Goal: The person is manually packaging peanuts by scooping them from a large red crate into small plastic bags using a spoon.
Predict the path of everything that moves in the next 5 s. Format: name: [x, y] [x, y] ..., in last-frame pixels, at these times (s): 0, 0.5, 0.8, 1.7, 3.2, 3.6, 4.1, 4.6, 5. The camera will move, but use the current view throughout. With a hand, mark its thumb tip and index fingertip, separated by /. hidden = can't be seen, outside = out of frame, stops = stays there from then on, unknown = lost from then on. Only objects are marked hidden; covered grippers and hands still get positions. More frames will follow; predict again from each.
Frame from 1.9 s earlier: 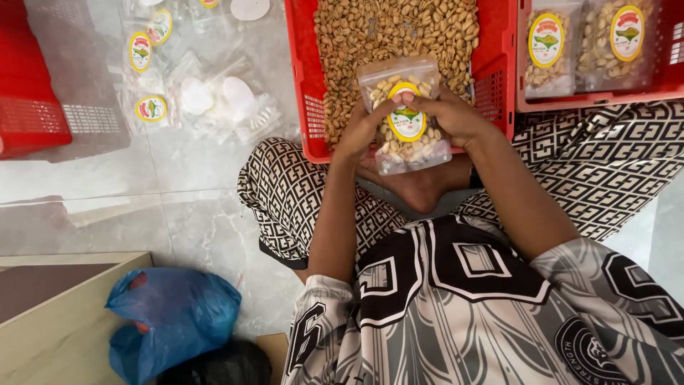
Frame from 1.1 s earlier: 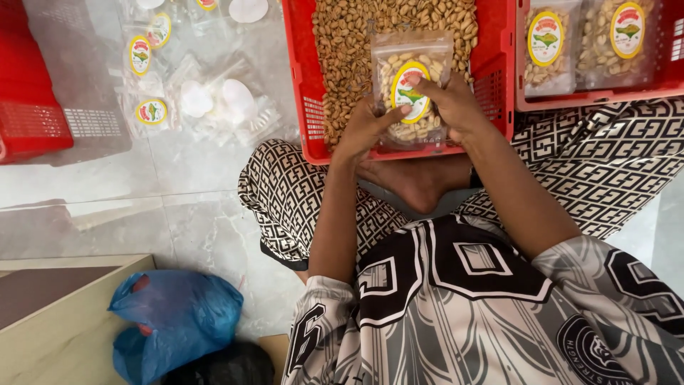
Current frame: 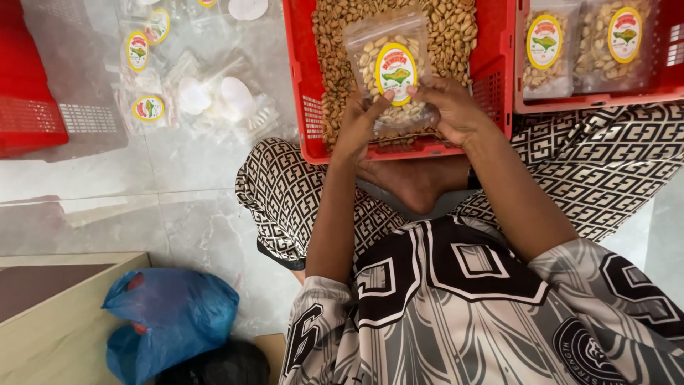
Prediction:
labeled clear bag of peanuts: [392, 72] [395, 79] [396, 76] [442, 50] [437, 102] [437, 103] [433, 108] [430, 108] [423, 102]
left hand: [394, 87]/[393, 79] [400, 99]/[395, 78] [393, 91]/[395, 75] [422, 83]/[400, 38] [422, 81]/[429, 94] [426, 82]/[428, 101] [423, 87]/[416, 90] [431, 81]/[421, 91] [406, 82]/[408, 92]
right hand: [402, 83]/[411, 94] [400, 85]/[413, 93] [413, 91]/[419, 85] [444, 69]/[439, 56] [433, 77]/[432, 81] [437, 85]/[432, 87] [435, 87]/[430, 90] [434, 92]/[424, 88] [434, 84]/[433, 93]

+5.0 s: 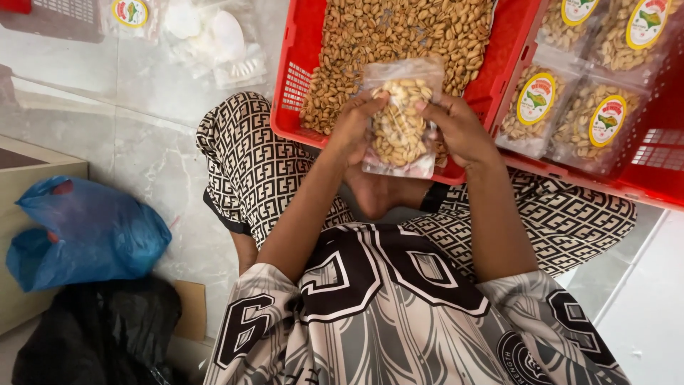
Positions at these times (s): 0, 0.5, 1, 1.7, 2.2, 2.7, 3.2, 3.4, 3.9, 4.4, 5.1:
labeled clear bag of peanuts: [402, 119] [405, 93] [418, 93] [406, 113] [407, 118] [400, 134] [393, 126] [388, 119] [386, 117] [381, 117] [379, 108]
left hand: [392, 93]/[393, 103] [400, 108]/[395, 87] [426, 124]/[404, 130] [411, 124]/[403, 134] [409, 122]/[399, 139] [410, 119]/[394, 140] [411, 134]/[407, 120] [401, 126]/[401, 108] [379, 99]/[399, 106] [400, 144]/[406, 99] [398, 130]/[401, 98]
right hand: [418, 105]/[414, 114] [409, 104]/[410, 104] [425, 96]/[412, 94] [432, 110]/[429, 104] [422, 105]/[414, 94] [424, 105]/[410, 103] [419, 91]/[419, 107] [428, 81]/[419, 93] [449, 86]/[442, 99] [451, 85]/[451, 107] [423, 114]/[429, 120]

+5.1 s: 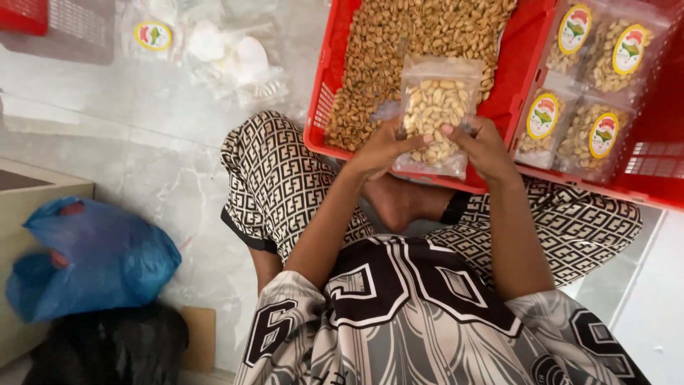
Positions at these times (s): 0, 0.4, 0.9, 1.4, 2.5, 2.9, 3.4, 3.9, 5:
labeled clear bag of peanuts: [437, 117] [431, 106] [427, 97] [419, 87] [419, 87] [419, 87] [453, 82] [408, 102] [412, 126]
left hand: [434, 141]/[432, 114] [416, 123]/[423, 112] [402, 104]/[415, 97] [371, 98]/[404, 96] [348, 89]/[393, 72] [352, 86]/[386, 80] [390, 104]/[397, 83] [401, 111]/[397, 108] [406, 114]/[405, 108]
right hand: [447, 129]/[451, 134] [457, 111]/[451, 116] [418, 122]/[454, 78] [369, 150]/[386, 108] [367, 197]/[379, 143] [400, 178]/[388, 126] [467, 98]/[476, 87] [454, 129]/[434, 125] [404, 152]/[398, 139]

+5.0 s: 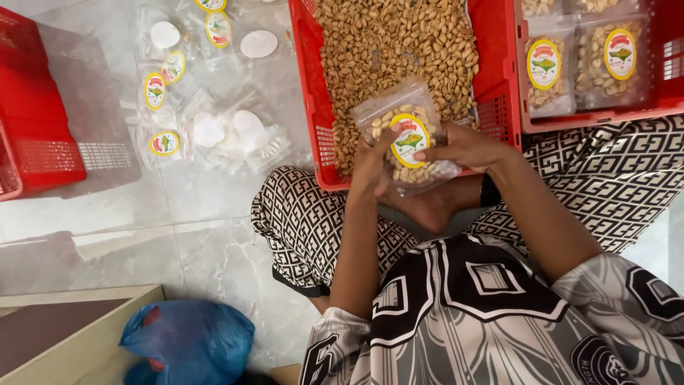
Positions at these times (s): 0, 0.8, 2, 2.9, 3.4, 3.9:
labeled clear bag of peanuts: [407, 137] [422, 141] [414, 109] [429, 120] [442, 138] [448, 146]
left hand: [400, 123]/[397, 116] [418, 111]/[404, 124] [411, 130]/[393, 103] [427, 135]/[413, 104] [440, 120]/[433, 134] [439, 123]/[431, 139]
right hand: [412, 158]/[402, 146] [415, 126]/[415, 136] [418, 124]/[435, 146] [436, 131]/[437, 115] [428, 130]/[439, 134] [442, 96]/[439, 130]

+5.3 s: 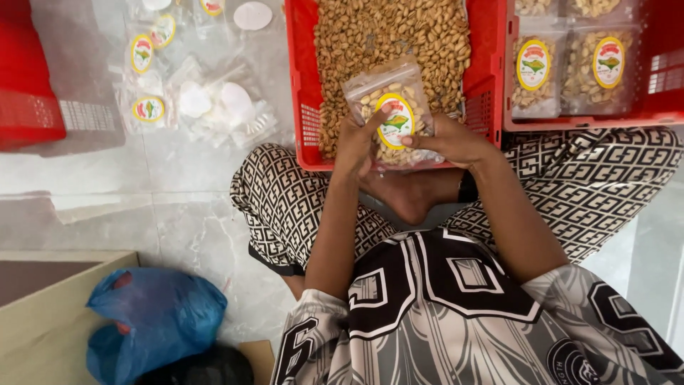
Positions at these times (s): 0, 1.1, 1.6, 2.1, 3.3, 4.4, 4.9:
labeled clear bag of peanuts: [392, 115] [381, 94] [402, 105] [415, 106] [422, 107] [413, 120] [408, 125]
left hand: [398, 92]/[390, 105] [380, 108]/[370, 89] [411, 127]/[396, 91] [399, 101]/[400, 85] [417, 121]/[407, 81] [418, 135]/[413, 106] [403, 107]/[398, 101]
right hand: [397, 136]/[389, 129] [425, 107]/[423, 113] [424, 117]/[424, 107] [424, 98]/[421, 98] [444, 84]/[434, 108] [419, 99]/[417, 116] [398, 119]/[403, 117]

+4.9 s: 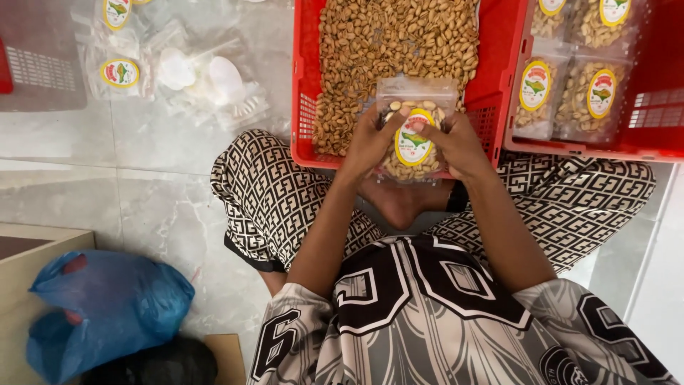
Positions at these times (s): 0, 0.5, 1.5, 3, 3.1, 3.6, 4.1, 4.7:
labeled clear bag of peanuts: [415, 132] [412, 135] [413, 109] [427, 117] [425, 119] [409, 114] [423, 117] [410, 101]
left hand: [414, 113]/[408, 106] [419, 110]/[411, 115] [392, 102]/[390, 89] [397, 108]/[397, 89] [417, 123]/[410, 88] [390, 89]/[379, 95] [426, 138]/[415, 97] [418, 143]/[397, 83]
right hand: [406, 125]/[410, 123] [411, 115]/[414, 131] [406, 137]/[425, 102] [458, 89]/[437, 110] [455, 88]/[435, 111] [410, 137]/[416, 100] [439, 105]/[429, 117] [410, 138]/[419, 108]

